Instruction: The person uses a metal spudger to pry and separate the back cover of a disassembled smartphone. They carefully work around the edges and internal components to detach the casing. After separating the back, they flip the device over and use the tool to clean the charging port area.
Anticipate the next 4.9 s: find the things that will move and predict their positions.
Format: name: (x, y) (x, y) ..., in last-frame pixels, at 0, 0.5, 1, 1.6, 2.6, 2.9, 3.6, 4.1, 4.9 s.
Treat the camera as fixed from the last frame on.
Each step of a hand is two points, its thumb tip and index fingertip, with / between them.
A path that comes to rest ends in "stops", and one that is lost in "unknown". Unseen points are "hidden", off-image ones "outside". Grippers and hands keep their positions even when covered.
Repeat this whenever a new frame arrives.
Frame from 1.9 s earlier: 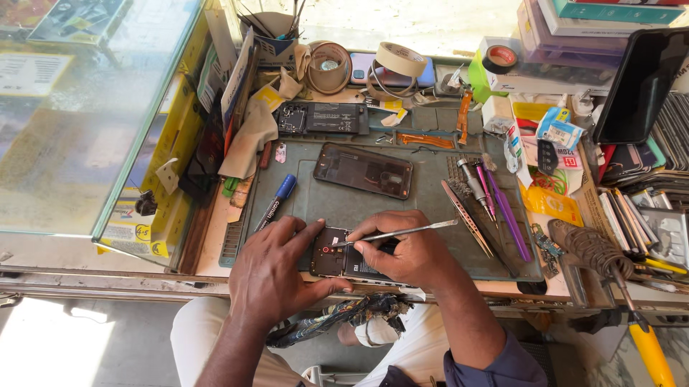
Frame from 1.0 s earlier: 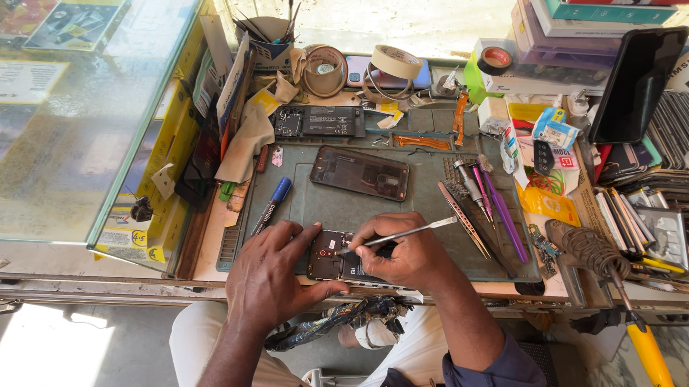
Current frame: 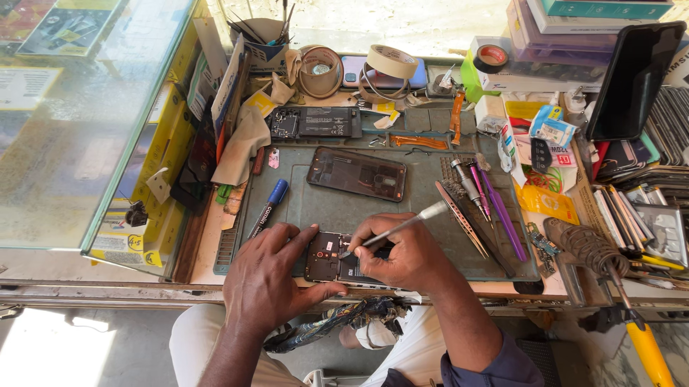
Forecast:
metal spudger: (394, 230) (390, 229) (390, 227) (388, 229) (390, 229) (390, 229) (396, 220) (392, 217) (420, 200)
right hand: (360, 254)/(357, 247) (358, 253)/(356, 246) (356, 252)/(355, 244) (356, 253)/(355, 245) (356, 252)/(355, 244) (356, 252)/(356, 244) (358, 238)/(358, 232) (355, 233)/(354, 232) (405, 198)/(396, 205)

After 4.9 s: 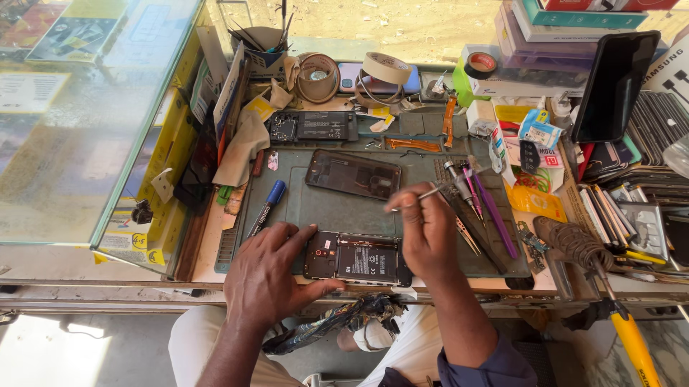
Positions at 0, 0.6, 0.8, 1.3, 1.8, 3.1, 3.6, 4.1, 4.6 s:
metal spudger: (420, 197) (477, 192) hidden hidden hidden hidden hidden hidden hidden
pink-handled metal tweezers: (463, 229) (463, 229) (463, 229) (463, 229) (463, 229) (463, 229) (463, 229) (458, 198) (451, 190)
right hand: (406, 195)/(396, 202) (464, 201)/(481, 199) (469, 194)/(487, 192) (584, 101)/(663, 71) (585, 102)/(667, 69) (422, 156)/(431, 111) (458, 187)/(465, 172) (465, 218)/(477, 206) (443, 232)/(444, 213)

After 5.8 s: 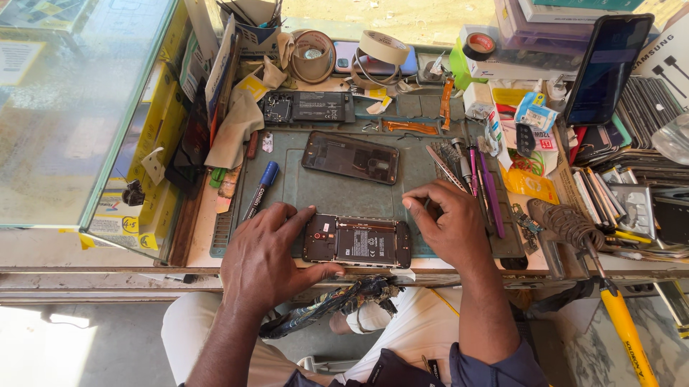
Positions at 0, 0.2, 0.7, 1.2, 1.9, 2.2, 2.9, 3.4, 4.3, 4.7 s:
smartphone body with battery: (356, 241) (356, 241) (356, 241) (356, 241) (356, 241) (356, 241) (356, 241) (355, 243) (354, 261) (356, 257)
black phone back cover: (350, 158) (350, 158) (352, 164) (425, 156) (367, 165) (367, 177) (364, 220) (350, 245) (347, 269) (348, 265)
left hand: (341, 278)/(310, 208) (342, 280)/(311, 207) (340, 280)/(311, 206) (338, 279)/(309, 210) (341, 280)/(309, 212) (339, 278)/(309, 213) (318, 289)/(286, 234) (293, 278)/(284, 234) (263, 295)/(340, 225) (253, 281)/(337, 222)
right hand: (406, 202)/(409, 196) (402, 199)/(407, 186) (381, 196)/(391, 142) (431, 162)/(463, 115) (358, 200)/(360, 132) (365, 204)/(364, 155) (373, 249)/(364, 205) (367, 278)/(355, 230) (367, 307)/(365, 256) (361, 307)/(361, 256)

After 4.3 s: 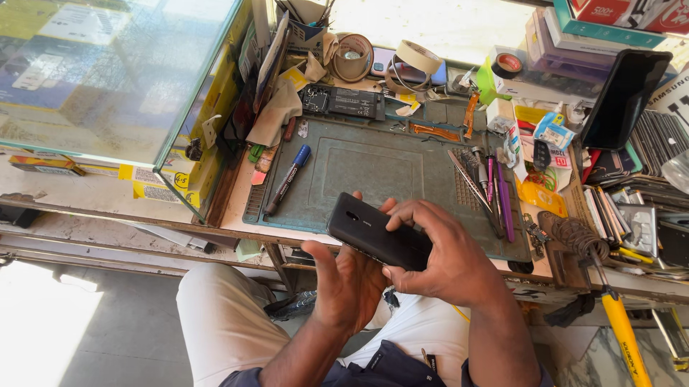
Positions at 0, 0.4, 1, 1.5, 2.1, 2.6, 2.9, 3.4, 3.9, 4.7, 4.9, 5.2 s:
smartphone body with battery: (379, 236) (379, 235) (378, 233) (373, 232) (361, 230) (363, 235) (361, 249) (364, 262) (371, 278) (389, 308) (386, 312) (390, 318)
black phone back cover: (380, 232) (380, 231) (377, 231) (372, 231) (361, 230) (364, 234) (362, 249) (364, 262) (372, 277) (389, 307) (387, 311) (390, 317)
left hand: (302, 245)/(371, 201) (289, 237)/(367, 199) (302, 231)/(382, 206) (348, 214)/(353, 188) (337, 214)/(339, 186) (341, 218)/(348, 188) (342, 222)/(358, 194) (344, 231)/(368, 208) (355, 234)/(371, 242) (393, 269)/(402, 283) (396, 275)/(400, 289) (404, 292)/(396, 306)
right hand: (391, 274)/(395, 226) (385, 272)/(390, 227) (380, 276)/(382, 227) (380, 283)/(379, 225) (427, 257)/(425, 281) (410, 264)/(409, 287) (429, 250)/(417, 281) (405, 255)/(395, 283) (403, 253)/(394, 281) (416, 239)/(416, 269) (404, 245)/(407, 269) (395, 258)/(395, 275)

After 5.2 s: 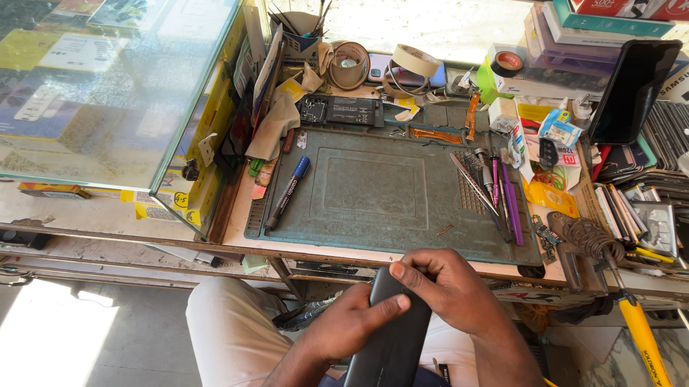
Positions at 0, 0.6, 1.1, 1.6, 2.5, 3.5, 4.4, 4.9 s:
smartphone body with battery: (392, 331) (395, 327) (387, 303) (369, 254) (381, 186) (379, 205) (381, 209) (384, 215)
black phone back cover: (392, 331) (395, 327) (387, 303) (369, 254) (381, 186) (379, 205) (381, 209) (384, 215)
left hand: (404, 305)/(399, 318) (390, 282)/(387, 313) (358, 259)/(380, 277) (340, 247)/(359, 248) (339, 229)/(346, 223) (359, 233)/(342, 166) (372, 237)/(361, 180) (373, 244)/(370, 182)
right hand: (394, 270)/(395, 288) (388, 263)/(395, 275) (387, 265)/(394, 245) (378, 297)/(388, 226) (391, 217)/(388, 176) (392, 234)/(388, 182) (446, 203)/(441, 192) (406, 246)/(418, 191)

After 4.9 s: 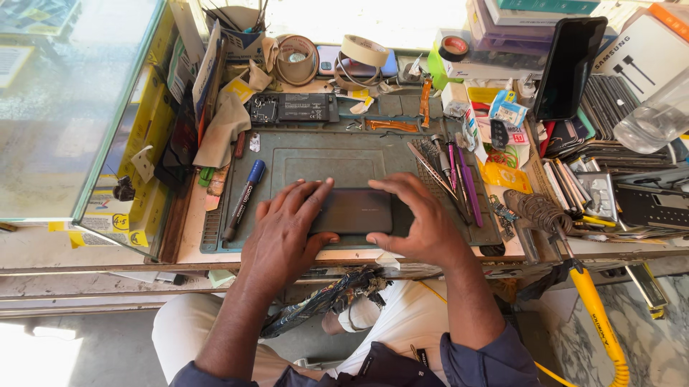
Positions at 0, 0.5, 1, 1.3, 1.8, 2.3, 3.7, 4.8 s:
smartphone body with battery: (344, 211) (349, 238) (347, 238) (348, 241) stops
black phone back cover: (344, 211) (349, 238) (347, 238) (348, 241) stops
pink-handled metal tweezers: (432, 171) (432, 171) (432, 171) (432, 171) (432, 171) (435, 168) (446, 301) (447, 302)
left hand: (337, 242)/(326, 179) (340, 254)/(361, 205) (357, 258)/(369, 225) (360, 260)/(368, 228) stops
right hand: (371, 240)/(376, 182) (365, 280)/(383, 231) (375, 274)/(387, 247) (427, 222)/(431, 215) (452, 209)/(453, 200) (438, 185)/(445, 169) (410, 287)/(421, 279) (408, 292)/(409, 281)

